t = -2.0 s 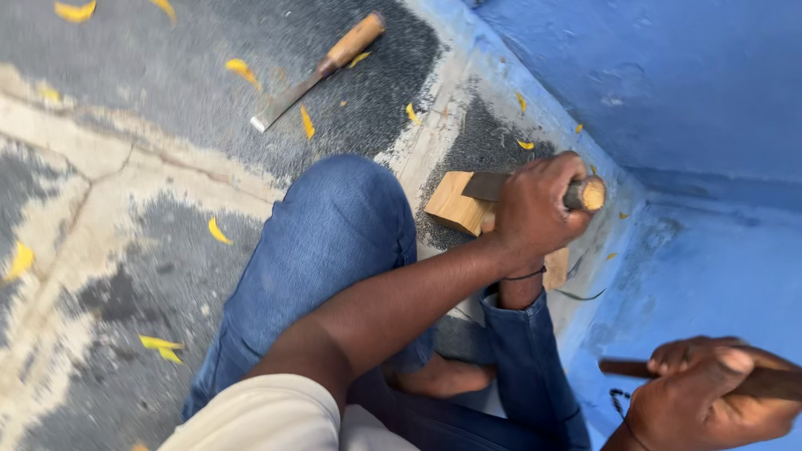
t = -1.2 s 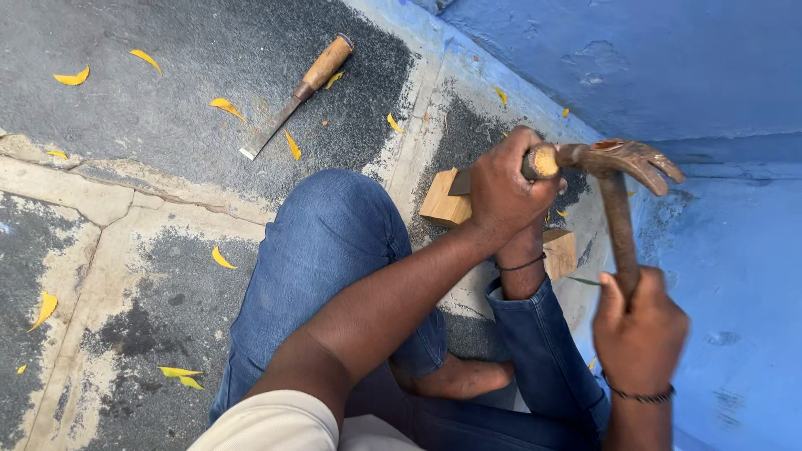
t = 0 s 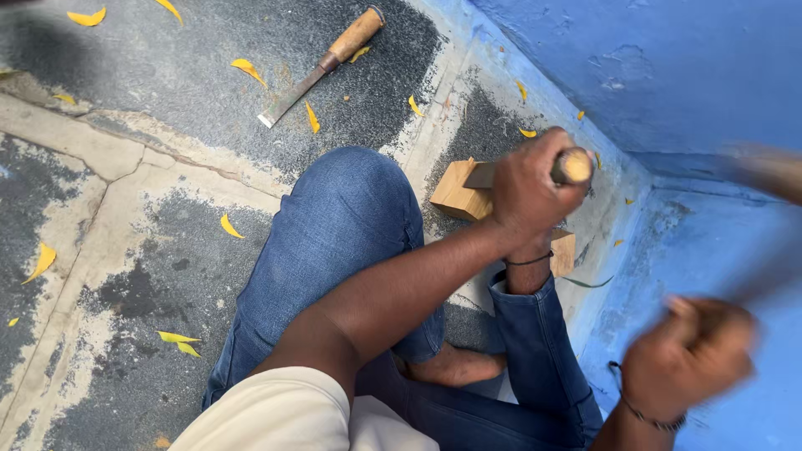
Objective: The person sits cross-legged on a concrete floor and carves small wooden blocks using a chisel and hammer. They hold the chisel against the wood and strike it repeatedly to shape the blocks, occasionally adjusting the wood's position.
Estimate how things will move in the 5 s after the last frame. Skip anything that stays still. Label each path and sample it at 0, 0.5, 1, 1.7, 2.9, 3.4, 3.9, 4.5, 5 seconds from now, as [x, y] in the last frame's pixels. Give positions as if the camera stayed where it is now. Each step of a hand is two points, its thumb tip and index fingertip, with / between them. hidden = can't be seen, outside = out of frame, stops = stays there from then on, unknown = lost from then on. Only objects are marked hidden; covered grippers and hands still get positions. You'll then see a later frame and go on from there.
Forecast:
claw hammer: [771, 266] [765, 258] [742, 254] [778, 388] [792, 405] outside [694, 279] [666, 262] [603, 242]
wide chisel with metal-sleeved handle: [529, 172] [525, 165] [524, 163] [537, 151] [543, 162] [552, 158] [548, 175] [555, 160] [553, 166]
left hand: [594, 152]/[568, 159] [583, 150]/[560, 148] [580, 150]/[554, 151] [567, 179]/[566, 151] [576, 179]/[560, 167] [581, 177]/[561, 166] [572, 190]/[568, 177] [583, 180]/[570, 167] [584, 190]/[588, 174]
right hand: [693, 312]/[691, 325] [683, 307]/[683, 321] [672, 314]/[689, 320] [773, 358]/[725, 367] [752, 362]/[751, 363] [794, 384]/[781, 384] [653, 315]/[658, 331] [632, 300]/[643, 316] [610, 306]/[628, 314]

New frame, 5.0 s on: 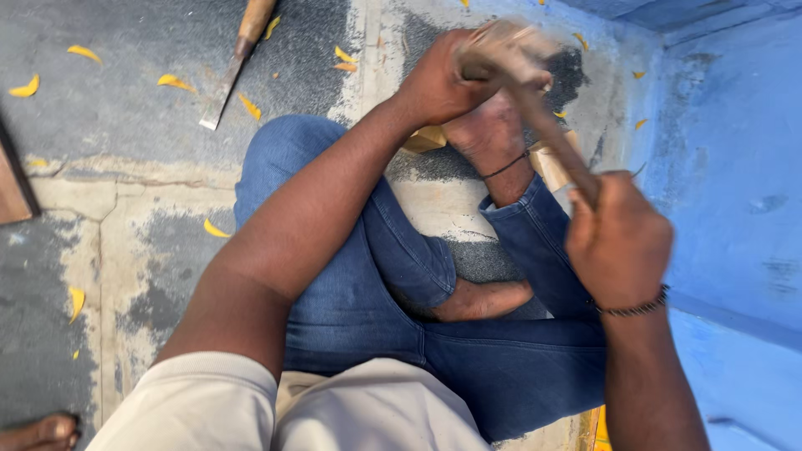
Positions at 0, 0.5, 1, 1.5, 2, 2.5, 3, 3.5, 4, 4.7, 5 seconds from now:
claw hammer: [545, 125] [495, 140] [547, 111] [531, 116] [573, 167] [699, 263] [706, 251] [748, 217] [581, 140] [740, 245] [590, 102]
wide chisel with metal-sleeved handle: [461, 71] [440, 79] [466, 70] [452, 63] [454, 69] [456, 76] [458, 83] [451, 90] [387, 55] [462, 60] [464, 60]
left hand: [505, 81]/[501, 62] [487, 83]/[496, 51] [498, 84]/[486, 70] [488, 81]/[487, 66] unknown
right hand: [580, 190]/[602, 189] [528, 206]/[553, 202] [567, 188]/[587, 190] [532, 195]/[555, 192] [530, 227]/[534, 233] [700, 228]/[677, 251] [688, 217]/[675, 236] [668, 203]/[683, 205] [542, 217]/[551, 226] [701, 245]/[669, 227] [580, 192]/[594, 203]

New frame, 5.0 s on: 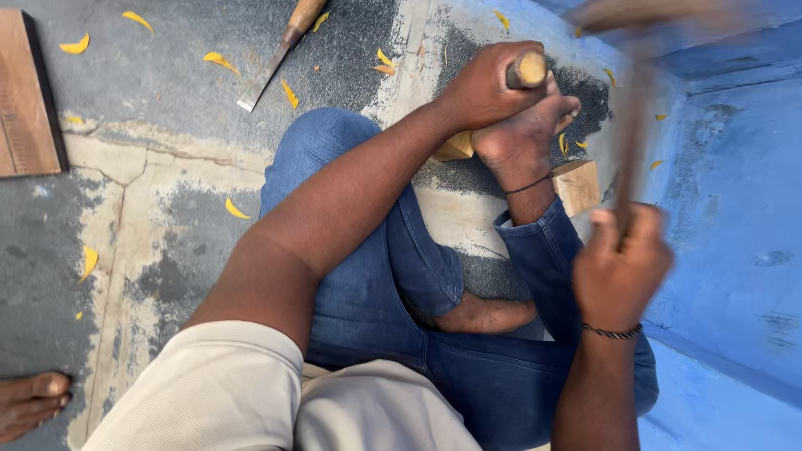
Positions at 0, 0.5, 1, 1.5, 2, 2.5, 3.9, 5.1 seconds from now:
claw hammer: [630, 132] [572, 132] [752, 292] [753, 204] [686, 145] [689, 116] [566, 131] outside
wide chisel with metal-sleeved handle: [514, 79] [503, 72] [509, 69] [506, 77] [506, 72] [505, 81] [492, 83] [500, 78]
left hand: [549, 90]/[535, 79] [546, 81]/[537, 69] [551, 81]/[526, 78] [546, 86]/[520, 83] [550, 81]/[528, 76] [547, 89]/[521, 89] [531, 98]/[516, 95] [540, 90]/[514, 85]
right hand: [611, 212]/[622, 224] [577, 215]/[595, 224] [715, 258]/[688, 267] [636, 216]/[645, 223] [603, 222]/[609, 234] [608, 206]/[630, 216] [571, 212]/[593, 210] [700, 179]/[694, 191]

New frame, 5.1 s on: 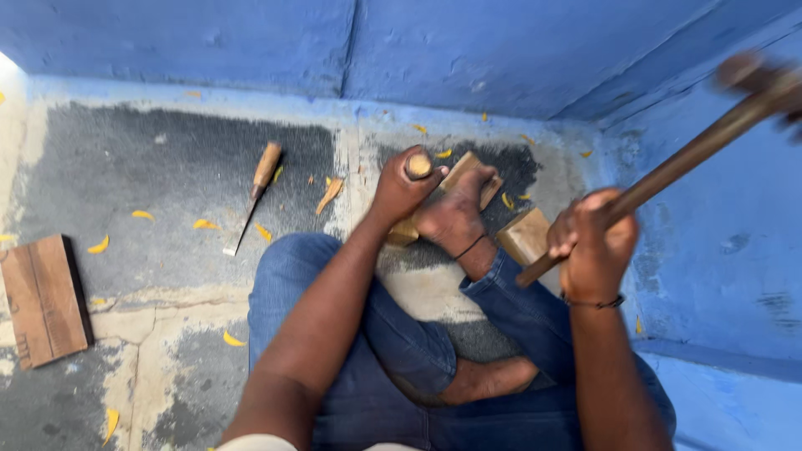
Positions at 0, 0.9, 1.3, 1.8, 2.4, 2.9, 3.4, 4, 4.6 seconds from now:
claw hammer: [670, 169] [489, 190] [541, 216] [495, 196] [462, 201] [517, 178] [461, 206] [655, 210] [520, 183]
left hand: [445, 173]/[425, 175] [443, 179]/[436, 175] [443, 179]/[429, 183] [439, 186]/[424, 186] [431, 185]/[427, 179] [422, 185]/[416, 186] [420, 184]/[420, 174] [433, 164]/[420, 167] [435, 173]/[425, 173]
right hand: [577, 205]/[579, 215] [496, 229]/[510, 225] [515, 244]/[522, 250] [504, 224]/[517, 221] [483, 240]/[499, 236] [503, 225]/[517, 226] [482, 240]/[492, 233] [573, 234]/[575, 238] [493, 230]/[505, 230]

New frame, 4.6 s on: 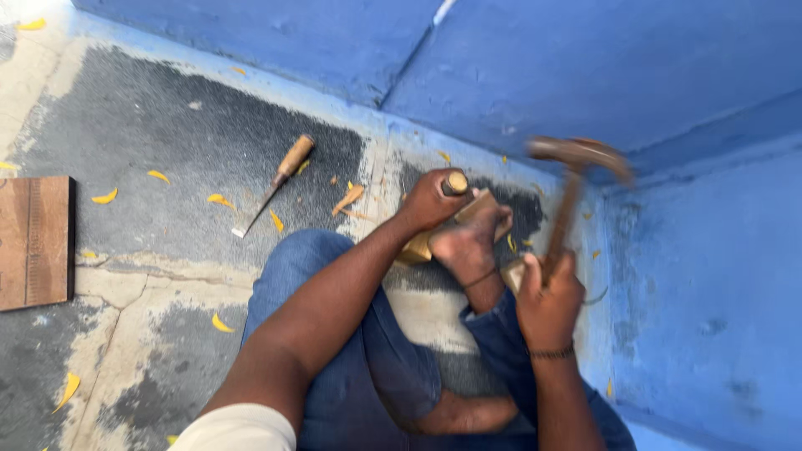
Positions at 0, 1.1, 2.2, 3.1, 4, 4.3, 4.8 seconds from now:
claw hammer: [564, 219] [502, 234] [536, 300] [510, 284] [496, 292] [499, 282] [484, 227]
wide chisel with metal-sleeved handle: [446, 190] [454, 195] [456, 362] [419, 427] stops
light wooden block: [417, 247] [417, 247] [417, 247] [436, 234] [427, 225] [431, 229] [434, 175]
left hand: [476, 193]/[465, 191] [476, 200]/[476, 192] [437, 364]/[439, 317] [430, 255]/[440, 203] [412, 242]/[410, 191] [413, 261]/[422, 196] [434, 207]/[404, 142]
right hand: [529, 257]/[539, 259] [503, 273]/[520, 269] [550, 294]/[546, 297] [520, 295]/[519, 298] [504, 296]/[503, 296] [506, 297]/[506, 298] [504, 259]/[505, 244]

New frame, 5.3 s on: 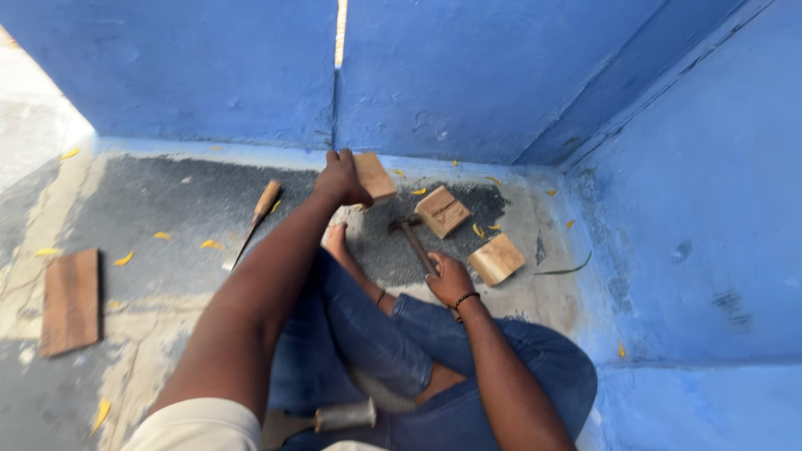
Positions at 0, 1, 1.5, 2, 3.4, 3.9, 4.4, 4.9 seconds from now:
claw hammer: [417, 247] [449, 250] stops
wide chisel with metal-sleeved handle: [320, 421] [401, 328] [435, 290] [408, 214] [391, 209] [420, 201] [440, 248] [445, 244]
light wooden block: [371, 179] [376, 193] [377, 189] [385, 184] [391, 190] [396, 192] [394, 231] [387, 215]
left hand: [369, 206]/[346, 152] [357, 216]/[353, 185] [360, 214]/[359, 183] [382, 207]/[365, 171] [396, 204]/[394, 213] [391, 214]/[393, 188] [397, 237]/[406, 209] [393, 234]/[389, 197]
right hand: [429, 274]/[433, 250] [309, 274]/[330, 238] [446, 342]/[434, 326] [400, 247]/[415, 227] [388, 239]/[396, 221] [418, 230]/[430, 216] [445, 274]/[448, 261] [450, 276]/[450, 255]

